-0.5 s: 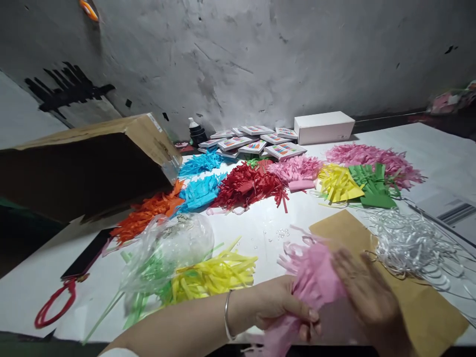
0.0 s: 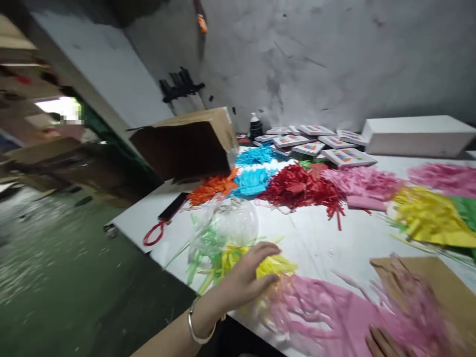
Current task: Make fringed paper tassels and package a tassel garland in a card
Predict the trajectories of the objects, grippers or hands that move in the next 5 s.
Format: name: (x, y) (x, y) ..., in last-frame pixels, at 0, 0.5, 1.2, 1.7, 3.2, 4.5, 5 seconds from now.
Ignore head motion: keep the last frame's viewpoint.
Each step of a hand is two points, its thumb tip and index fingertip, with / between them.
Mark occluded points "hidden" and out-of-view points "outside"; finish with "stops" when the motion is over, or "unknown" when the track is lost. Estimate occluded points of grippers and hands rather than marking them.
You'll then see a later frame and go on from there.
pink fringed tissue sheets: (365, 331) (353, 327) stops
clear plastic bag: (227, 230) (229, 226) (256, 223) (317, 225) (322, 221) (312, 224) (316, 224)
left hand: (272, 273)/(276, 251) (216, 206)/(214, 200) (236, 205)/(236, 204) (289, 208)/(289, 210) (309, 224)/(317, 218) (315, 257)/(314, 261) (319, 254)/(320, 256)

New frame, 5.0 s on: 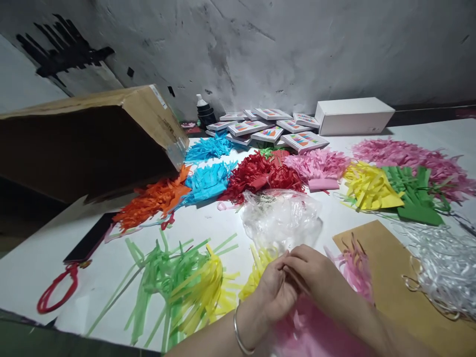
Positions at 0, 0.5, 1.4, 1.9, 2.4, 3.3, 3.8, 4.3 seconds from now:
pink fringed tissue sheets: (324, 327) (324, 327) (324, 327) (324, 327) (324, 327) (315, 298) (304, 264) (304, 264)
left hand: (291, 251)/(292, 257) (288, 254)/(303, 251) (287, 263)/(292, 265) (347, 276)/(351, 275) (291, 266)/(300, 275) (274, 267)/(277, 258) (399, 345)/(386, 333) unknown
right hand: (291, 267)/(282, 273) (302, 277)/(294, 276) (338, 272)/(335, 280) unknown

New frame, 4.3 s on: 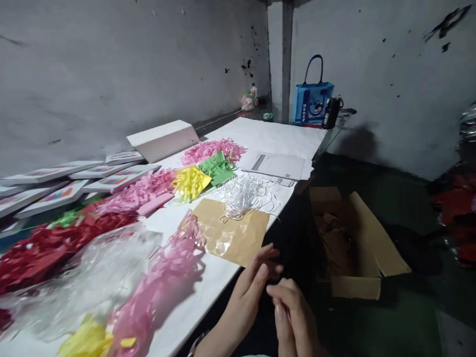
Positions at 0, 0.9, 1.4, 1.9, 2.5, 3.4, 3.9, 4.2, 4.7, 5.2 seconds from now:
pink fringed tissue sheets: (160, 283) (160, 283) (160, 283) (160, 283) (157, 295) (162, 310) (166, 319) (171, 316) (157, 323) (153, 327)
clear plastic bag: (86, 281) (86, 281) (85, 291) (82, 291) (45, 306) stops
yellow paper tassel: (88, 339) (88, 339) (88, 339) (88, 339) (88, 339) outside outside stops
left hand: (268, 266)/(275, 248) outside (50, 328)/(44, 337) (78, 333)/(82, 327) outside/(130, 335) outside outside outside outside outside

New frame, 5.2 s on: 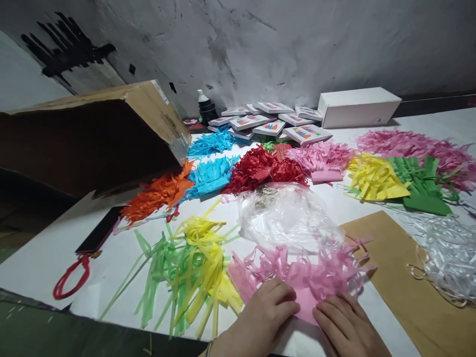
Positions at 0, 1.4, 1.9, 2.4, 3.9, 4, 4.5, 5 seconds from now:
pink fringed tissue sheets: (303, 284) (305, 293) (304, 289) (300, 281) (310, 286) (311, 285) (306, 283) (299, 274)
left hand: (294, 313)/(303, 314) (294, 327)/(299, 324) (288, 309)/(297, 317) (284, 305)/(294, 308) (298, 314)/(311, 311) (298, 316)/(312, 312) (289, 290)/(296, 298) (285, 266)/(285, 278)

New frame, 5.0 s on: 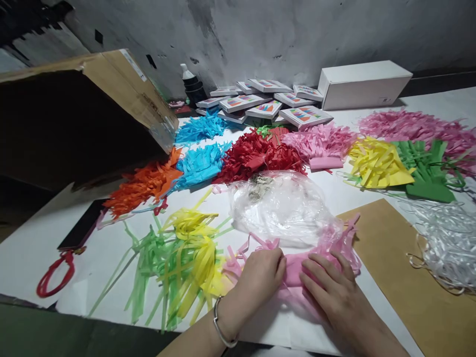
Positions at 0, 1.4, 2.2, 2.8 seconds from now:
left hand: (280, 258)/(280, 270) (282, 267)/(287, 265) (276, 265)/(278, 268) (280, 269)/(284, 275)
right hand: (312, 283)/(300, 277) (305, 272)/(298, 276) (308, 261)/(306, 269) (309, 272)/(297, 279)

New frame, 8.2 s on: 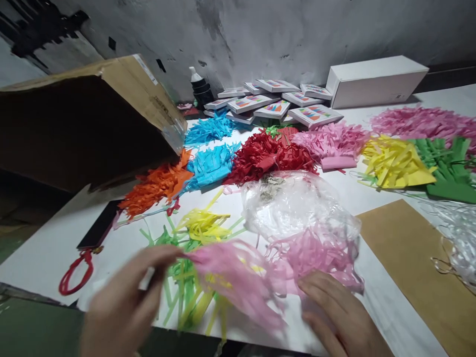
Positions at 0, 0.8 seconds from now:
pink paper tassel: (234, 276) (203, 229)
left hand: (167, 259)/(182, 253) (299, 292)/(311, 285)
right hand: (311, 313)/(299, 288) (338, 309)/(319, 300)

